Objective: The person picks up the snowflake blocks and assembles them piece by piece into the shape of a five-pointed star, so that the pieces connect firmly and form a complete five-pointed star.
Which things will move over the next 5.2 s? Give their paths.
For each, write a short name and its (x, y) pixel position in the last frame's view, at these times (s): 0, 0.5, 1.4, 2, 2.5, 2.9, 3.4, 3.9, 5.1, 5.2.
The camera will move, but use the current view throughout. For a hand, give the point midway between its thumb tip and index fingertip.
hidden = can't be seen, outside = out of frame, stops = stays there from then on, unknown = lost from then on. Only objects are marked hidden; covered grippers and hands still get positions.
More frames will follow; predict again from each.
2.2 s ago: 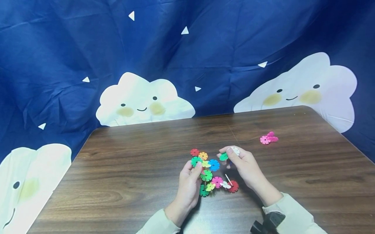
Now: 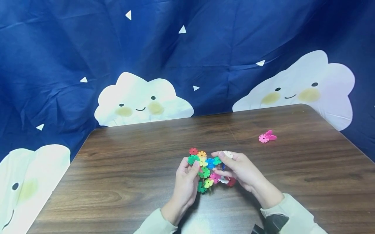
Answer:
multicolored snowflake block star assembly: (206, 174) (203, 168) (206, 165) (210, 163) (208, 167) (208, 168) (205, 168) (203, 167) (207, 170) (207, 170)
white, green and blue snowflake block segment: (223, 158) (214, 149) (210, 143) (208, 148) (202, 153) (198, 159) (192, 155) (187, 154) (190, 157) (189, 157)
left hand: (202, 162) (194, 157) (193, 156) (196, 163) (195, 158) (205, 162) (199, 157) stops
right hand: (219, 154) (238, 147) (214, 167) (218, 169) (218, 170) (217, 174) (216, 173) (222, 163) (205, 153) (205, 154)

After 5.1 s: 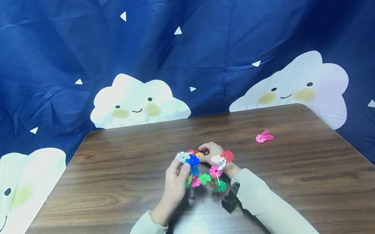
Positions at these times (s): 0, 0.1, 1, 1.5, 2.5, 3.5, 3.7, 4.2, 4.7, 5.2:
multicolored snowflake block star assembly: (204, 171) (204, 171) (203, 171) (203, 170) (202, 166) (199, 165) (199, 165) (200, 166) (204, 171) (203, 168)
white, green and blue snowflake block segment: (187, 159) (187, 158) (186, 159) (185, 158) (186, 155) (187, 154) (188, 154) (190, 156) (195, 160) (186, 158)
orange snowflake block: (199, 155) (200, 155) (202, 154) (211, 153) (232, 133) (204, 155) (205, 156) (205, 157) (208, 162) (200, 159)
right hand: (203, 154) (203, 155) (208, 153) (219, 152) (238, 133) (210, 154) (208, 155) (208, 158) (214, 160) (252, 131)

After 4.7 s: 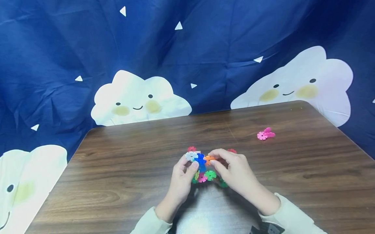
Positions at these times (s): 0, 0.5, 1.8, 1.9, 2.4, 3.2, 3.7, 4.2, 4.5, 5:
white, green and blue snowflake block segment: (196, 157) (186, 156) (186, 151) (185, 151) (186, 151) (188, 152) (190, 153) stops
orange snowflake block: (209, 159) (200, 157) (199, 151) (199, 151) (200, 151) (203, 150) (204, 152) stops
pink snowflake block segment: (265, 134) (265, 134) (267, 130) (267, 129) (254, 120) (220, 139) (214, 144) (214, 143) (215, 143) (212, 141)
left hand: (203, 157) (195, 155) (193, 149) (193, 149) (193, 148) (196, 150) (199, 152) stops
right hand: (215, 158) (254, 129) (270, 130) (269, 129) (254, 119) (222, 139) (217, 143) stops

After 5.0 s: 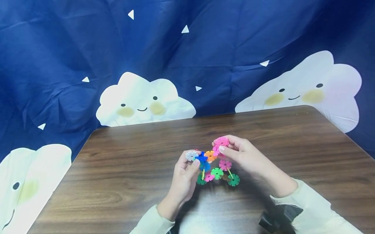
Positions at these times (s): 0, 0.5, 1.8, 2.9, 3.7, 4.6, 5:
multicolored snowflake block star assembly: (214, 166) (211, 163) (213, 161) (214, 171) (212, 172) (214, 177) (214, 177)
orange snowflake block: (210, 156) (205, 152) (204, 152) (204, 167) (201, 168) (202, 174) (202, 174)
pink snowflake block segment: (220, 144) (215, 141) (208, 138) (202, 153) (197, 153) (199, 160) (200, 160)
left hand: (204, 157) (198, 154) (199, 154) (210, 158) (205, 158) (206, 164) (206, 164)
right hand: (220, 147) (231, 133) (226, 158) (225, 166) (227, 160) (209, 150) (202, 150)

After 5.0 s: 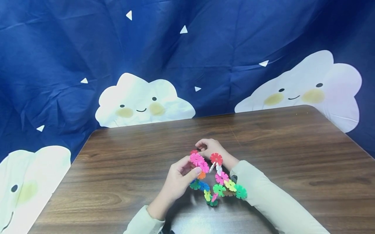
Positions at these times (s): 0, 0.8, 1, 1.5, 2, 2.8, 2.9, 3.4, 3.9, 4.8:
multicolored snowflake block star assembly: (213, 178) (210, 178) (210, 178) (208, 173) (208, 166) (204, 163) (204, 163) (203, 164) (203, 161) (212, 164)
orange snowflake block: (202, 175) (198, 174) (198, 174) (196, 171) (195, 165) (199, 160) (200, 160) (200, 162) (200, 162) (204, 165)
pink snowflake block segment: (199, 161) (194, 161) (194, 161) (191, 157) (190, 152) (191, 149) (192, 149) (191, 151) (191, 152) (195, 154)
red snowflake block: (194, 152) (195, 151) (198, 149) (205, 141) (233, 126) (210, 152) (210, 153) (208, 154) (207, 155) (211, 158)
left hand: (205, 165) (201, 163) (201, 163) (200, 160) (197, 154) (200, 150) (200, 151) (200, 153) (200, 153) (204, 155)
right hand: (202, 150) (199, 152) (199, 151) (209, 140) (235, 124) (218, 153) (217, 154) (215, 155) (213, 157) (220, 138)

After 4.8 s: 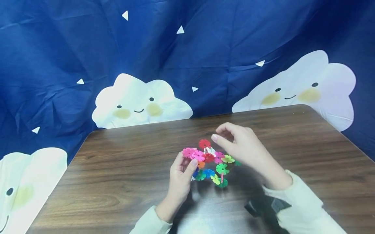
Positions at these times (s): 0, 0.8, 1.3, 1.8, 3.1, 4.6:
right hand: (217, 138) (208, 151) (213, 146) (215, 143) (211, 148) (218, 145)

